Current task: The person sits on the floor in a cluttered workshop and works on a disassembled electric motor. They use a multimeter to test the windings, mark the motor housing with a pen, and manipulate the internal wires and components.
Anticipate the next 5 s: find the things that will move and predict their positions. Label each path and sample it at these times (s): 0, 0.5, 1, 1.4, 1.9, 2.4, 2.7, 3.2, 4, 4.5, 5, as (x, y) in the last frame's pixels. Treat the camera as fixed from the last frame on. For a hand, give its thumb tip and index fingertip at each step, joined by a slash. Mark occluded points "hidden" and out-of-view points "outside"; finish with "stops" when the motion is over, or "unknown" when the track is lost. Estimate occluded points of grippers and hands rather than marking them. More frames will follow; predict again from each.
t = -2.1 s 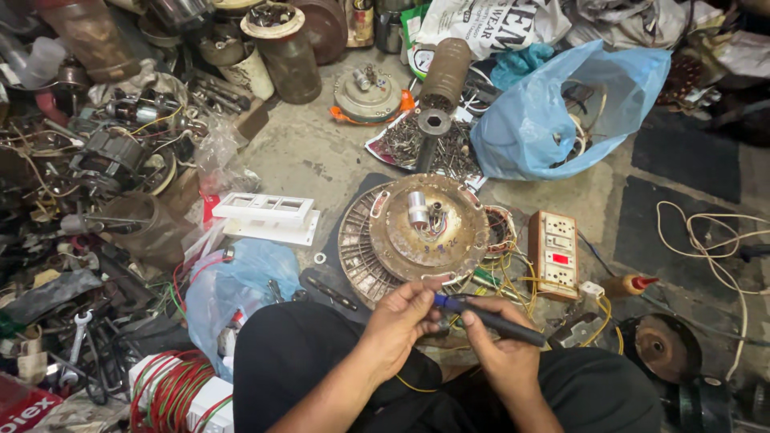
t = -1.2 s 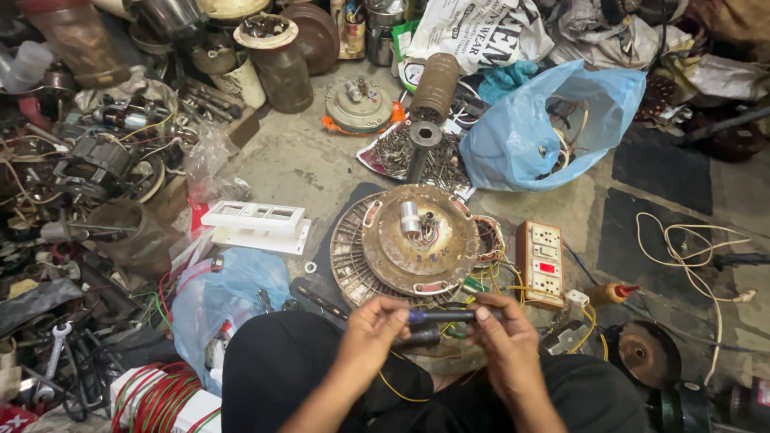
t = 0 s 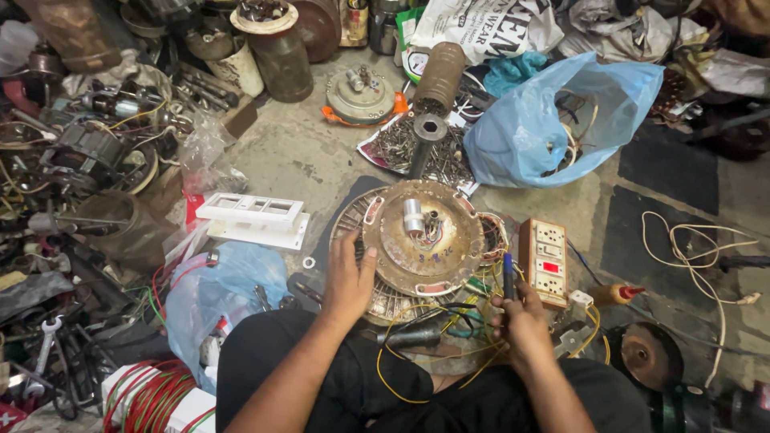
black marker pen with blue cap: (508, 283) (503, 276) (504, 129) outside (512, 221) hidden hidden hidden hidden hidden hidden
left hand: (371, 248)/(355, 227) (372, 250)/(358, 230) (387, 265)/(353, 227) (389, 271)/(353, 231) (388, 259)/(359, 222) (383, 251)/(355, 212) (426, 224)/(403, 182) (408, 211)/(416, 195) (412, 236)/(416, 220) (413, 238)/(416, 222) (390, 247)/(386, 211)
right hand: (507, 301)/(519, 283) (500, 297)/(508, 278) (506, 160)/(502, 142) outside (500, 244)/(511, 217) (501, 254)/(502, 237) (487, 259)/(490, 240) (486, 257)/(487, 245) (442, 234)/(444, 222) (440, 237)/(446, 226) (447, 245)/(453, 219)

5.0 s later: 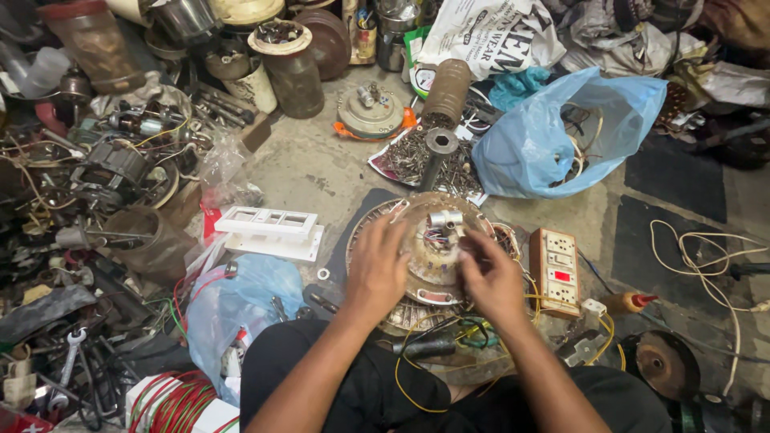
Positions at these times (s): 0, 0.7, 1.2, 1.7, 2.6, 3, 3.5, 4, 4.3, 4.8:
round brown and white fan motor housing: (438, 248) (438, 248) (438, 248) (438, 252) (435, 287) (424, 268) (437, 254) (438, 255) (416, 257) (428, 258)
left hand: (406, 257)/(402, 223) (492, 192)/(563, 169) (323, 78)/(374, 1) (391, 219)/(391, 206) (384, 245)/(411, 234) (360, 228)/(377, 208) (441, 224)/(404, 186) (463, 204)/(451, 175) (398, 211)/(384, 195) (385, 233)/(380, 216)
right hand: (461, 255)/(466, 229) outside/(708, 200) (712, 187)/(630, 121) (440, 253)/(433, 205) (412, 243)/(447, 227) (442, 225)/(455, 257) (469, 225)/(461, 248) (467, 273)/(484, 221) (480, 289)/(472, 288) (487, 294)/(473, 285)

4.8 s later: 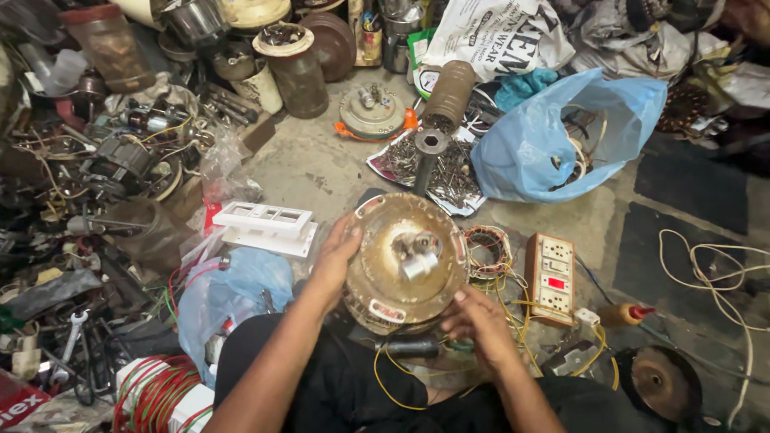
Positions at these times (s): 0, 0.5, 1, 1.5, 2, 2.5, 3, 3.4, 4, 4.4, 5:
round brown and white fan motor housing: (404, 259) (423, 252) (419, 257) (419, 257) (419, 257) (419, 257) (419, 257) (419, 257) (411, 257) (410, 249) (405, 254)
left hand: (358, 233)/(357, 215) (375, 227)/(364, 217) (396, 212)/(399, 191) (396, 208)/(408, 194) (407, 244)/(397, 206) (412, 245)/(416, 233) (412, 260)/(417, 243) (382, 262)/(394, 232) (370, 221)/(368, 213) (371, 216)/(372, 211) (362, 236)/(375, 219)
right hand: (461, 298)/(450, 288) (462, 285)/(469, 268) (457, 268)/(477, 240) (414, 253)/(426, 226) (534, 313)/(540, 292) (530, 329)/(530, 315) (495, 263)/(503, 192) (400, 230)/(397, 181) (408, 258)/(416, 206) (393, 238)/(424, 207) (410, 268)/(424, 205)

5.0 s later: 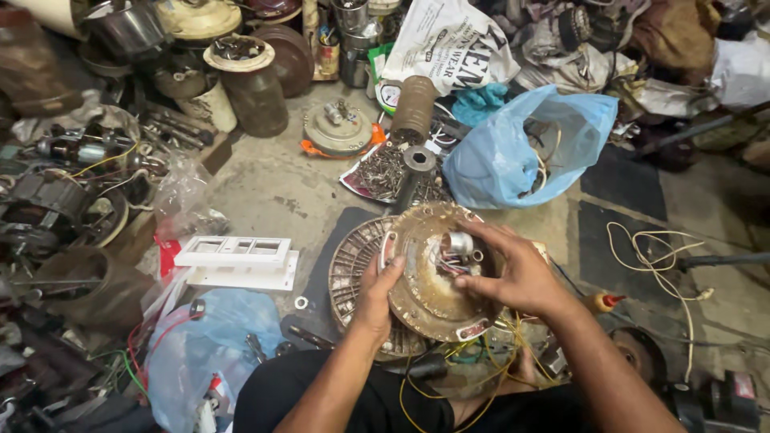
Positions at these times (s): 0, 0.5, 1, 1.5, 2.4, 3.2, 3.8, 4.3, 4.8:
round brown and white fan motor housing: (443, 272) (462, 271) (461, 266) (541, 249) (510, 263) (494, 278) (503, 264) (563, 247) (559, 267)
left hand: (401, 259)/(404, 238) (408, 252)/(421, 237) (413, 245)/(421, 236) (512, 212)/(502, 209) (440, 245)/(466, 238) (439, 250)/(435, 256) (448, 236)/(440, 236) (444, 260)/(446, 264) (452, 271)/(451, 266)
right hand: (462, 288)/(465, 222) (545, 279)/(496, 266) (556, 267)/(501, 256) (605, 269)/(560, 249) (605, 271)/(549, 252) (566, 272)/(522, 261) (555, 272)/(532, 256) (612, 262)/(592, 245) (601, 276)/(587, 272)

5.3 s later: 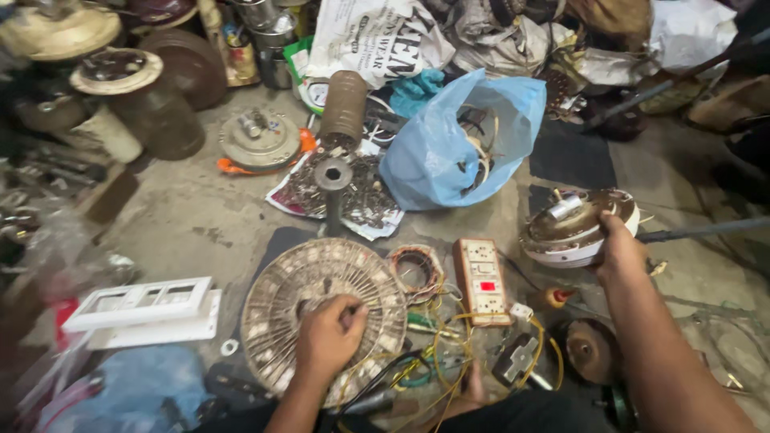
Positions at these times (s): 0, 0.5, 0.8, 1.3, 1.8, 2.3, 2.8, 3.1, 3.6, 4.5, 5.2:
round brown and white fan motor housing: (579, 227) (591, 230) (572, 225) (537, 197) (536, 210) stops
stator with copper windings and lead wires: (415, 272) (415, 272) (415, 272) (415, 272) (415, 272) (413, 269) (414, 270) (447, 240) (449, 267) (375, 299) (393, 321)
round ribbed plastic fan grille: (324, 320) (324, 320) (324, 320) (324, 320) (324, 320) (324, 320) (324, 320) (324, 320) (365, 294) (383, 312) (383, 312)
left hand: (363, 310)/(358, 305) (357, 308)/(353, 303) (358, 310)/(353, 304) (354, 314)/(351, 308) (356, 310)/(351, 304) (366, 309)/(360, 309) (366, 309)/(361, 307) (356, 309)/(356, 304) (294, 280)/(300, 270) (337, 301)/(351, 278) (356, 298)/(348, 265)
right hand: (605, 216)/(599, 220) (609, 213)/(615, 226) (573, 203)/(611, 207) (512, 180)/(533, 171) (491, 198)/(509, 185) (425, 308)/(423, 274) (414, 307)/(423, 280) (433, 273)/(452, 254) (434, 316)/(452, 285) (442, 327)/(456, 280) (490, 277)/(486, 281)

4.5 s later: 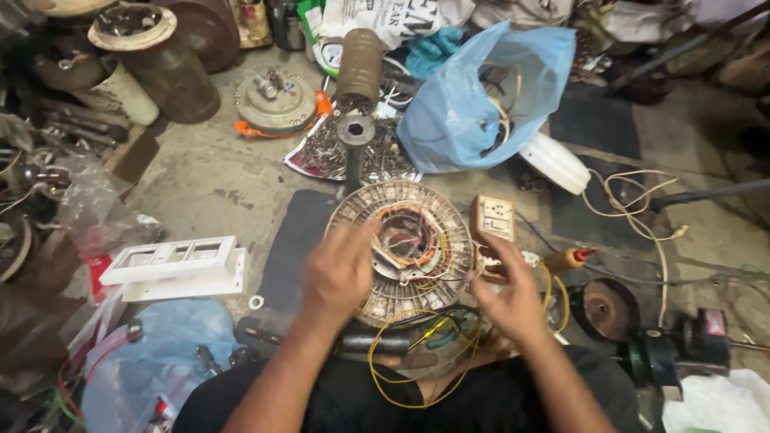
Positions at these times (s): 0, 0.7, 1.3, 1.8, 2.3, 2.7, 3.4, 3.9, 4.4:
stator with copper windings and lead wires: (405, 241) (425, 257) (425, 257) (425, 257) (425, 257) (425, 257) (425, 257) (410, 245) (409, 247)
left hand: (366, 247)/(379, 225) (383, 245)/(376, 213) outside (332, 102)/(323, 64) (420, 281)/(416, 255) (418, 268)/(417, 246) (287, 227)/(276, 213) (365, 250)/(355, 232) (392, 268)/(382, 276)
right hand: (466, 275)/(481, 230) (511, 237)/(506, 241) unknown

